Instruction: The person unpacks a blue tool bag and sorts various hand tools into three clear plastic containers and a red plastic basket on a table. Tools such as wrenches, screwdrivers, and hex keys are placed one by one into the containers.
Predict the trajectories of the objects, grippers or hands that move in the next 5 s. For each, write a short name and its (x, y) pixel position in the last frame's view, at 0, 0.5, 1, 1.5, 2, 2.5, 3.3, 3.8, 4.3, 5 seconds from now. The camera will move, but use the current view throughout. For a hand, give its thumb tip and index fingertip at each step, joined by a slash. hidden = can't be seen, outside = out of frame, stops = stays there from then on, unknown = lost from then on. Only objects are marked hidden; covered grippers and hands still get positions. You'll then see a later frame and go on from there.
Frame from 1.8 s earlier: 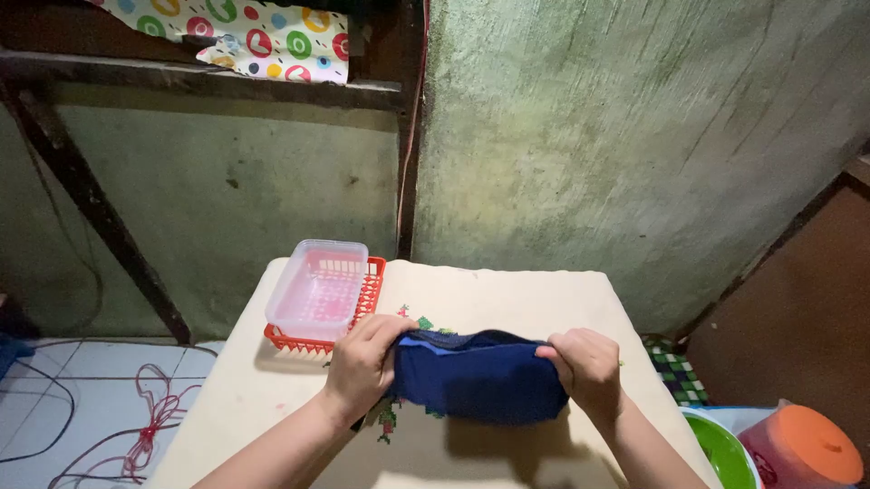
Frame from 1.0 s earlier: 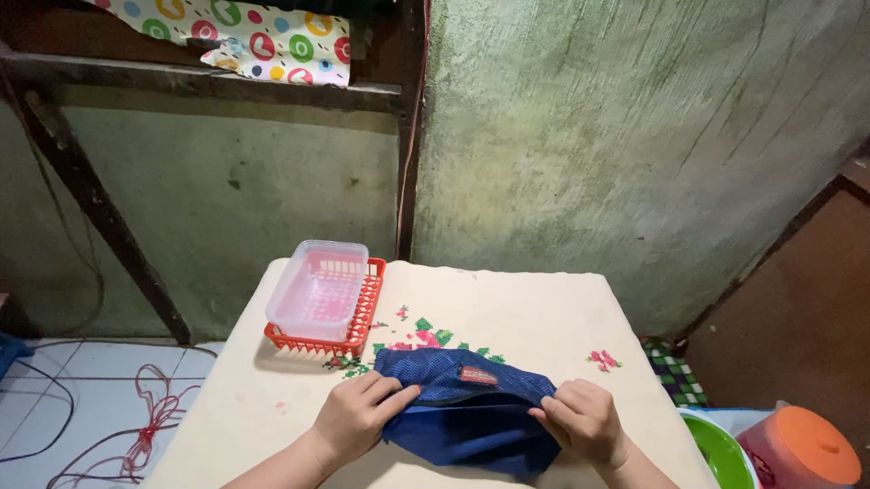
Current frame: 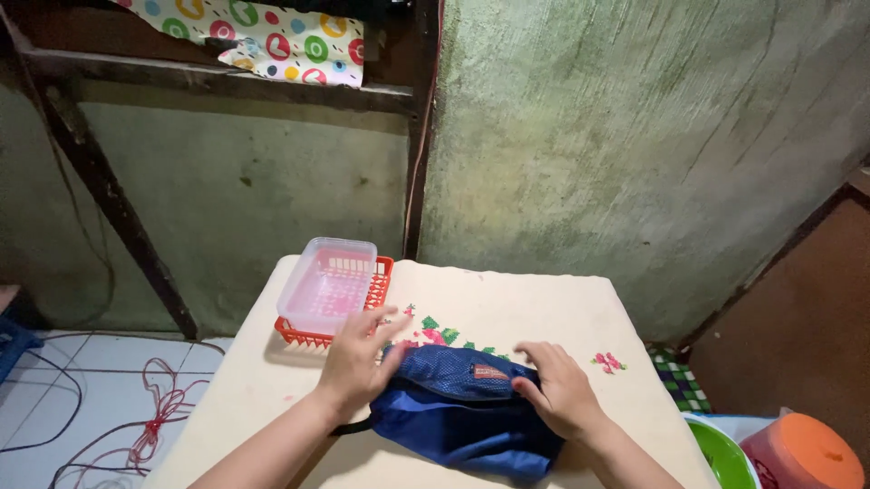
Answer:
clear plastic container: (329, 283) (329, 283) (329, 280) (322, 274) (317, 273) (319, 256) (423, 231) (430, 264) (437, 268) (430, 263)
clear plastic container: (329, 285) (329, 285) (329, 283) (322, 276) (317, 274) (319, 257) (423, 233) (430, 265) (437, 269) (430, 264)
clear plastic container: (329, 288) (329, 288) (329, 284) (322, 278) (317, 275) (319, 258) (423, 234) (430, 267) (437, 270) (430, 265)
left hand: (406, 346)/(408, 321) (305, 271)/(279, 257) (307, 288)/(301, 282) (291, 284)/(288, 276) (291, 273)/(292, 272) (291, 260)/(292, 256) (377, 247)/(393, 245) (389, 268)/(414, 264) (388, 272)/(410, 264) (395, 280)/(405, 266)
right hand: (514, 379)/(513, 353) (412, 290)/(427, 271) (348, 296)/(372, 284) (354, 295)/(369, 286) (349, 294)/(361, 287) (359, 286)/(369, 277) (448, 260)/(451, 252) (456, 291)/(457, 277) (468, 300)/(474, 278) (463, 296)/(474, 282)

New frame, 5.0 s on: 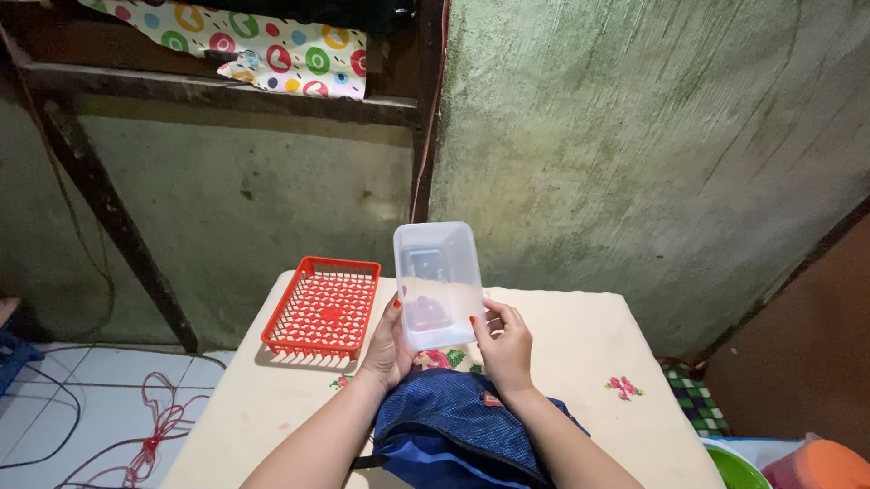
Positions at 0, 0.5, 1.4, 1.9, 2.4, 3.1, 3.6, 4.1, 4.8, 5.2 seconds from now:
clear plastic container: (439, 284) (439, 284) (456, 281) (509, 257) (548, 266) (565, 325) (573, 325) (582, 328) stops
right hand: (474, 317)/(485, 301) (479, 318)/(485, 309) (491, 311)/(494, 308) (546, 292)/(551, 289) (574, 307)/(578, 306) (595, 349)/(601, 349) (603, 346)/(611, 349) (617, 346)/(623, 347) (626, 303)/(641, 317) (507, 304)/(515, 293)

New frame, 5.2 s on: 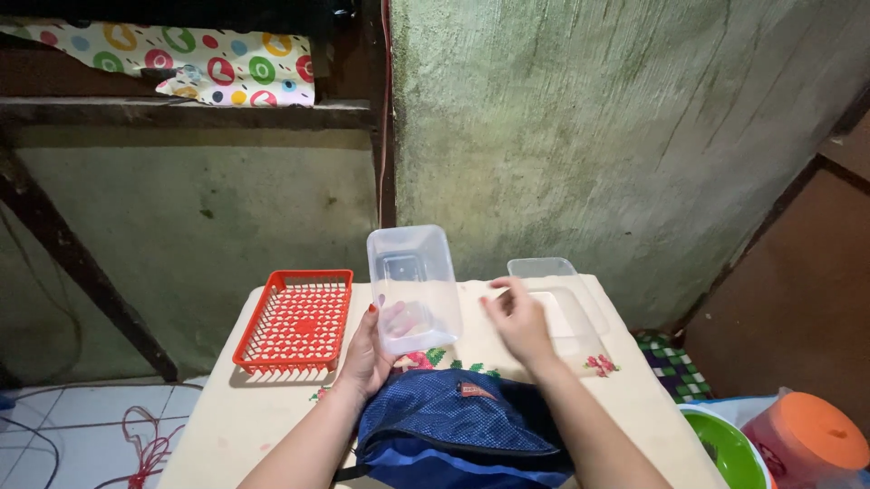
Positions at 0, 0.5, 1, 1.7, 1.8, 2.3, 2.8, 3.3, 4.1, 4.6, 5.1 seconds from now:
clear plastic container: (413, 288) (420, 290) (422, 292) (426, 292) (425, 292) (423, 290) (424, 288) (432, 284) (456, 257) (475, 267) (474, 290)
clear plastic container: (413, 289) (420, 291) (421, 293) (423, 294) (423, 295) (416, 294) (417, 292) (416, 290) (390, 278) (386, 278) (389, 289)
left hand: (374, 304)/(384, 296) (377, 305)/(387, 294) (381, 310)/(386, 294) (399, 316)/(387, 298) (402, 316)/(387, 298) (411, 324)/(392, 299) (412, 317)/(398, 296) (410, 320)/(387, 294) (392, 305)/(352, 281) (360, 296)/(352, 278) (359, 312)/(355, 290)
right hand: (484, 300)/(491, 288) (457, 321)/(467, 309) (460, 325)/(468, 312) (464, 322)/(471, 313) (465, 322)/(472, 313) (447, 321)/(471, 291) (437, 345)/(424, 346) (439, 338)/(436, 342) (452, 321)/(448, 323) (459, 320)/(458, 322) (463, 331)/(462, 340)

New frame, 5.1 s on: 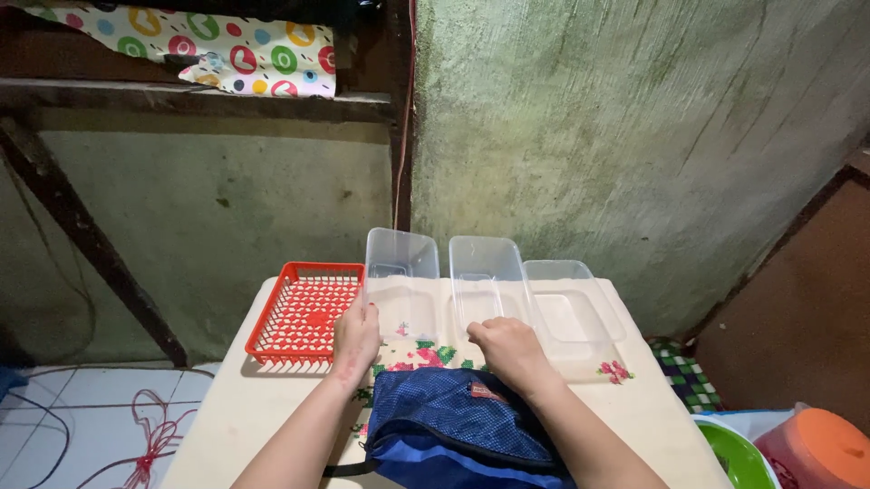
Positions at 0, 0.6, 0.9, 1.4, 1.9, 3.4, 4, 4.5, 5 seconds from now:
clear plastic container: (488, 289) (489, 306) stops
clear plastic container: (402, 285) (408, 296) (409, 305) stops
left hand: (372, 307)/(368, 284) (380, 307)/(372, 295) (378, 314)/(373, 297) (381, 320)/(377, 293) (379, 322)/(376, 294) (478, 362)/(437, 278) (446, 474)/(464, 383) (439, 391)/(455, 389) (445, 372)/(444, 386)
right hand: (475, 331)/(473, 339) (475, 346)/(480, 348) (477, 350)/(479, 344) (477, 348)/(477, 343) (475, 348)/(475, 343) (471, 380)/(473, 291) (512, 472)/(486, 384) (507, 408)/(486, 390) (484, 445)/(481, 381)

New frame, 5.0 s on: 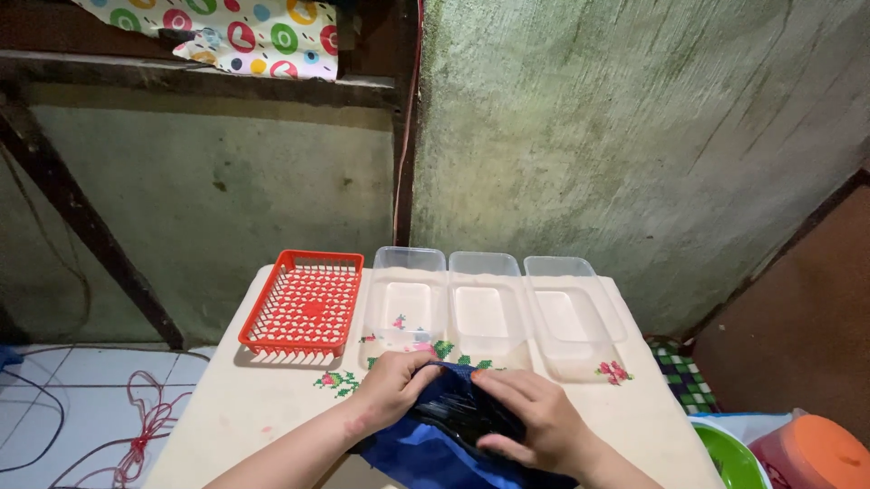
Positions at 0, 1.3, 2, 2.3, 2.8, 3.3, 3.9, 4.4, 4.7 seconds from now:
left hand: (441, 367)/(439, 381) (425, 390)/(440, 368) (426, 395)/(449, 400) (415, 466)/(446, 380) (389, 483)/(438, 366) (446, 461)/(459, 389) (441, 482)/(462, 373) (447, 426)/(453, 370) (430, 396)/(447, 364)
right hand: (477, 443)/(476, 379) (498, 388)/(486, 370) (512, 378)/(495, 365) (509, 387)/(499, 361) (505, 395)/(491, 364) (506, 432)/(498, 366) (501, 479)/(485, 377) (505, 411)/(499, 398) (508, 413)/(504, 400)

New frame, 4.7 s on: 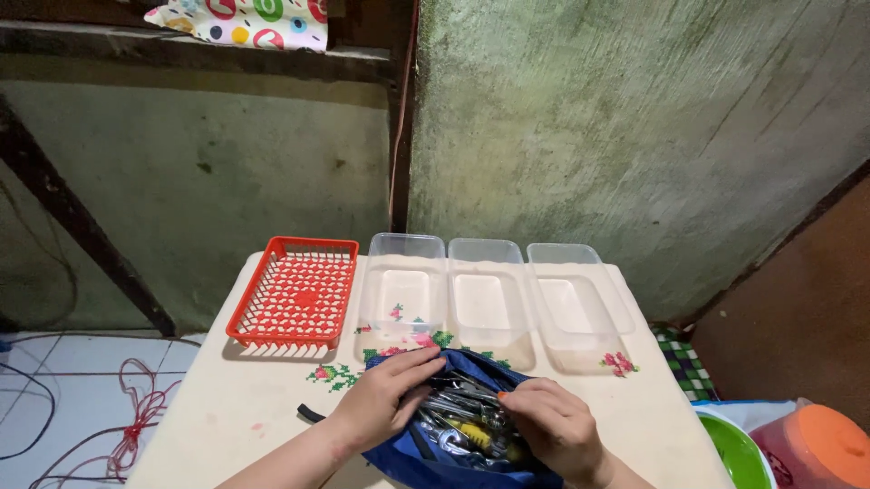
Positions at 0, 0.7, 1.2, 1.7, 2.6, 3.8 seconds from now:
long metal hex key: (469, 383) (493, 363) (456, 384) (448, 374) (467, 358) (559, 294)
left hand: (427, 391)/(445, 358) (425, 374)/(432, 347) (408, 357)/(417, 346) (404, 350)/(418, 342) (421, 361)/(434, 342) (549, 377)/(547, 323)
right hand: (510, 411)/(505, 397) (551, 378)/(548, 370) (519, 448)/(504, 431) (510, 433)/(495, 413) (514, 395)/(514, 379) (590, 315)/(579, 320)

